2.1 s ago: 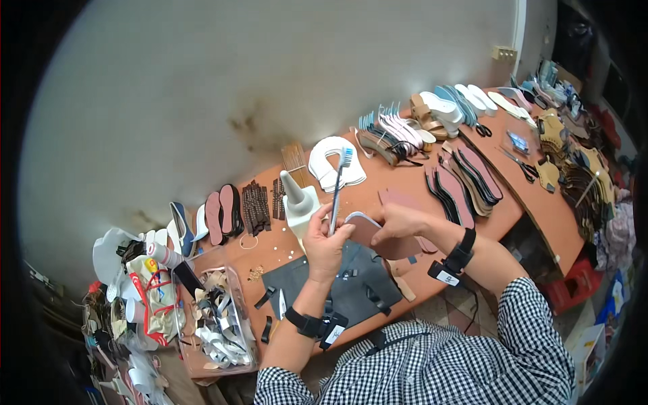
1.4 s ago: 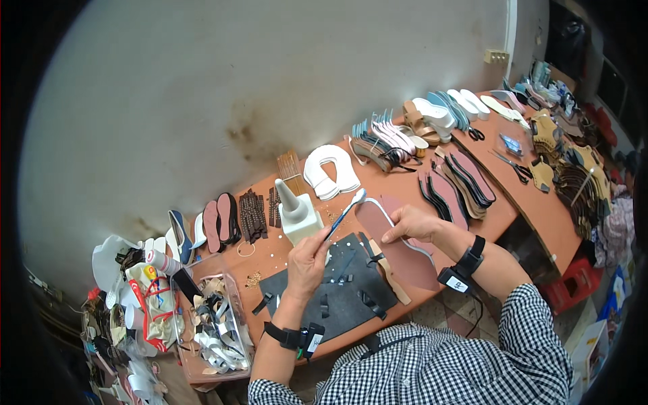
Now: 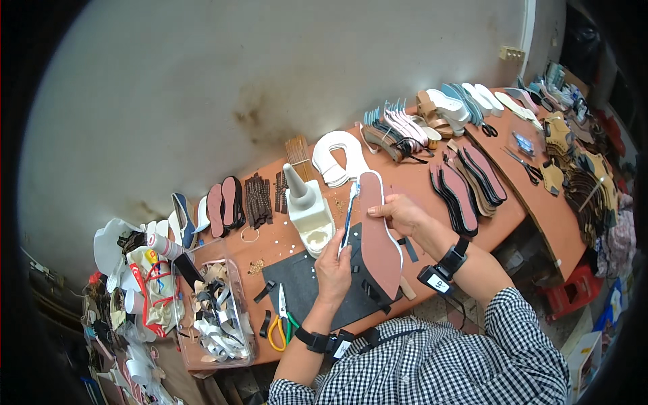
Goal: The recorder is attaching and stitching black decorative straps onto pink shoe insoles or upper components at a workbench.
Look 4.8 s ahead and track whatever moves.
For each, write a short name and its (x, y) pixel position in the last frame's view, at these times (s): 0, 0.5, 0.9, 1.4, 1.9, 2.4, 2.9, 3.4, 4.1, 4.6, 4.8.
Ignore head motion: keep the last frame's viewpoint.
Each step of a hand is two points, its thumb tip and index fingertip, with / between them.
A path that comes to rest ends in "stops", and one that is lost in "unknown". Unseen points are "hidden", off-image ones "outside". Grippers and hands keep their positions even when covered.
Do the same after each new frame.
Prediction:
blue and white toothbrush: (348, 217) (352, 229) (352, 239) (354, 253) (351, 260) (336, 256) (333, 204) (328, 212) (307, 251) stops
pink pointed insole: (378, 233) (377, 227) (380, 224) (386, 215) (388, 206) (390, 195) (371, 216) (365, 214) (453, 219) (423, 224) (402, 223)
left hand: (348, 249)/(342, 232) (348, 260)/(344, 241) (346, 270)/(343, 252) (347, 283)/(345, 264) (344, 290)/(343, 273) (334, 284)/(329, 268) (351, 239)/(339, 221) (353, 247)/(332, 227) (307, 263)/(306, 257) (301, 261)/(302, 253) (300, 270)/(302, 257)
right hand: (369, 209)/(371, 209) (370, 200)/(370, 201) (374, 197)/(374, 197) (385, 186)/(383, 188) (394, 179)/(394, 179) (398, 174)/(398, 171) (373, 235)/(368, 232) (377, 217)/(373, 214) (454, 224)/(460, 224) (425, 230)/(430, 231) (402, 231)/(406, 230)

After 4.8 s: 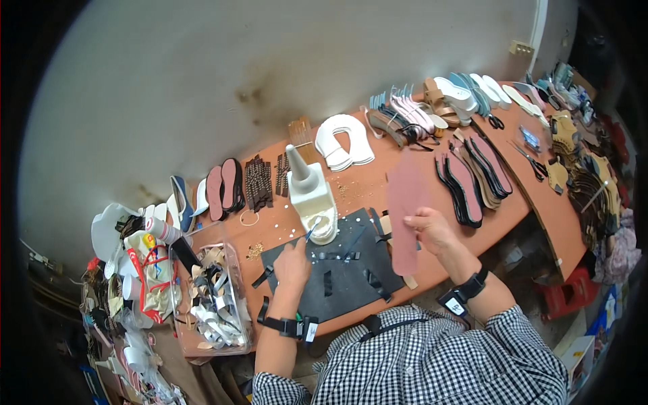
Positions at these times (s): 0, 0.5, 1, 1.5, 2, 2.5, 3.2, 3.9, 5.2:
blue and white toothbrush: (307, 236) (304, 204) (315, 192) (321, 196) (330, 206) (338, 218) (348, 229) (341, 233) (318, 186)
pink pointed insole: (406, 211) (368, 212) (357, 214) (360, 210) (363, 202) (368, 198) (379, 187) (388, 181) (379, 202)
left hand: (300, 255)/(302, 242) (296, 232)/(296, 218) (309, 219)/(308, 204) (315, 223)/(313, 209) (323, 234)/(321, 220) (332, 246)/(328, 232) (340, 258)/(338, 242) (335, 261)/(332, 246) (344, 216)/(323, 203)
right hand: (407, 219)/(411, 218) (372, 218)/(380, 217) (358, 221)/(369, 217) (362, 215)/(369, 215) (365, 205)/(370, 205) (369, 197)/(372, 199) (380, 183)/(379, 182) (391, 177)/(391, 175) (381, 215)/(376, 216)

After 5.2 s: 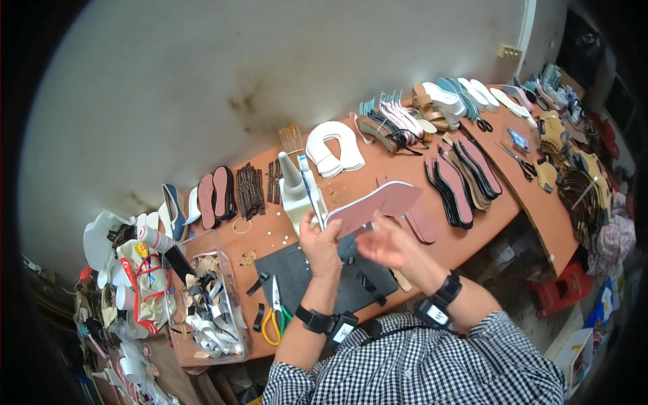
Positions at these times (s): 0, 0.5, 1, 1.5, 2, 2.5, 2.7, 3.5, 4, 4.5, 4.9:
blue and white toothbrush: (312, 192) (346, 186) (336, 196) (340, 195) (339, 196) (344, 207) (345, 212) (346, 231) (343, 241) (337, 248) (339, 256)
pink pointed insole: (373, 207) (372, 223) (396, 228) (401, 231) (388, 228) (379, 224) (375, 223) (370, 218) (372, 216) (372, 207) (377, 201)
left hand: (338, 221)/(316, 209) (349, 220)/(330, 195) (322, 225)/(323, 209) (325, 219)/(329, 203) (329, 225)/(329, 208) (339, 236)/(335, 219) (339, 240)/(336, 223) (338, 260)/(336, 242) (333, 272)/(331, 254) (328, 278)/(327, 261) (331, 285)/(329, 268)
right hand: (374, 219)/(369, 221) (381, 232)/(380, 221) (386, 221)/(381, 215) (387, 221)/(383, 216) (379, 211)/(377, 207) (371, 203)/(370, 203) (368, 202)/(366, 202) (363, 195)/(360, 196) (364, 192)/(361, 192) (369, 183)/(365, 182) (377, 177)/(374, 176)

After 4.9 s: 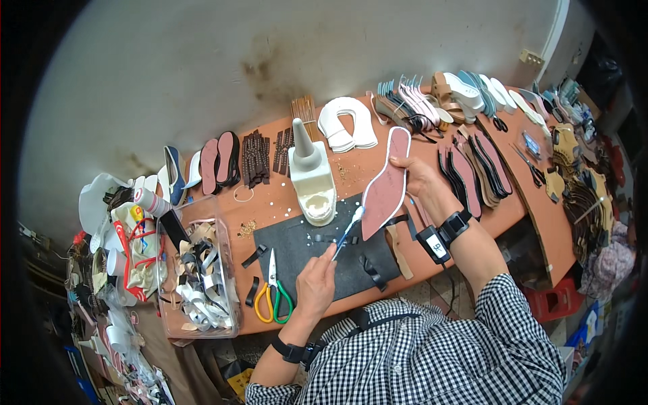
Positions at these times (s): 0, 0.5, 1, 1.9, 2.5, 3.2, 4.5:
blue and white toothbrush: (345, 234) (348, 240) (302, 231) (304, 220) stops
pink pointed insole: (388, 182) (395, 182) (433, 175) (394, 200) (455, 208) (472, 214) (408, 216)
left hand: (332, 265)/(333, 246) (333, 269)/(335, 251) (294, 253)/(292, 242) (392, 246)/(391, 244) (309, 296)/(303, 289) (195, 303)/(190, 298) (215, 235)/(209, 233)
right hand: (391, 158)/(387, 157) (398, 157)/(394, 156) (434, 168)/(436, 160) (427, 202)/(433, 188) (461, 203)/(457, 196) (483, 209)/(479, 203) (420, 210)/(418, 200)

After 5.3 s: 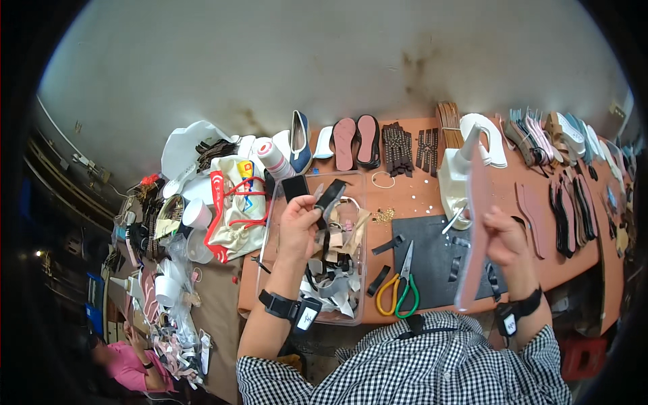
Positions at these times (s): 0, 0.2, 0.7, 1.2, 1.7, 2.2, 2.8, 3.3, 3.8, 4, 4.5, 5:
pink pointed insole: (478, 225) (418, 222) (370, 217) (375, 218) (373, 226) (397, 220) (456, 197) (515, 174) (522, 174) (534, 187) (558, 218) (560, 222)
long black strip: (328, 204) (340, 209) (348, 208) (355, 224) (352, 231) (355, 249) (388, 221) (402, 214) (408, 214) (448, 220) (473, 233) (464, 242)
left hand: (318, 210)/(313, 197) (338, 219)/(329, 200) (346, 215)/(339, 197) (349, 220)/(346, 204) (348, 217)/(345, 202) (302, 216)/(299, 209) (302, 245)/(294, 231) (331, 251)/(328, 244) (329, 257)/(328, 250) (333, 276)/(330, 269) (359, 259)/(370, 245) (333, 268)/(341, 258)
right hand: (486, 218)/(475, 201) (427, 213)/(413, 201) (376, 211)/(362, 199) (382, 212)/(369, 203) (378, 217)/(366, 211) (404, 214)/(391, 206) (465, 175)/(451, 161) (526, 159)/(509, 146) (537, 153)/(527, 145) (549, 167)/(540, 159) (569, 203)/(564, 197) (568, 214)/(563, 206)

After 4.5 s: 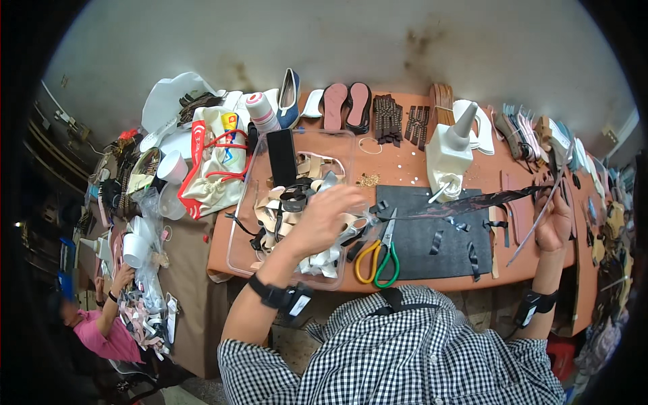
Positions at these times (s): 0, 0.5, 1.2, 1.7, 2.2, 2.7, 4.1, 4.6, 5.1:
pink pointed insole: (547, 204) (547, 209) (544, 237) (536, 222) (537, 218) (539, 204) (527, 210) (523, 204) (524, 204)
long black strip: (461, 207) (449, 216) (510, 238) (512, 240) (519, 220) (496, 222) (509, 208) (507, 220) (511, 224)
left hand: (345, 217)/(357, 203) (313, 227)/(323, 217) (414, 220)/(418, 206) (530, 199)/(533, 202) (527, 189)/(526, 188) (498, 182)/(499, 189) (522, 170)/(521, 164) (521, 170)/(519, 164) (526, 173)/(525, 168)
right hand: (558, 192)/(554, 184) (555, 203)/(551, 194) (555, 230)/(550, 225) (542, 233)/(535, 217) (541, 225)/(535, 213) (545, 205)/(540, 197) (533, 214)/(528, 200) (528, 209)/(524, 198) (526, 211)/(524, 199)

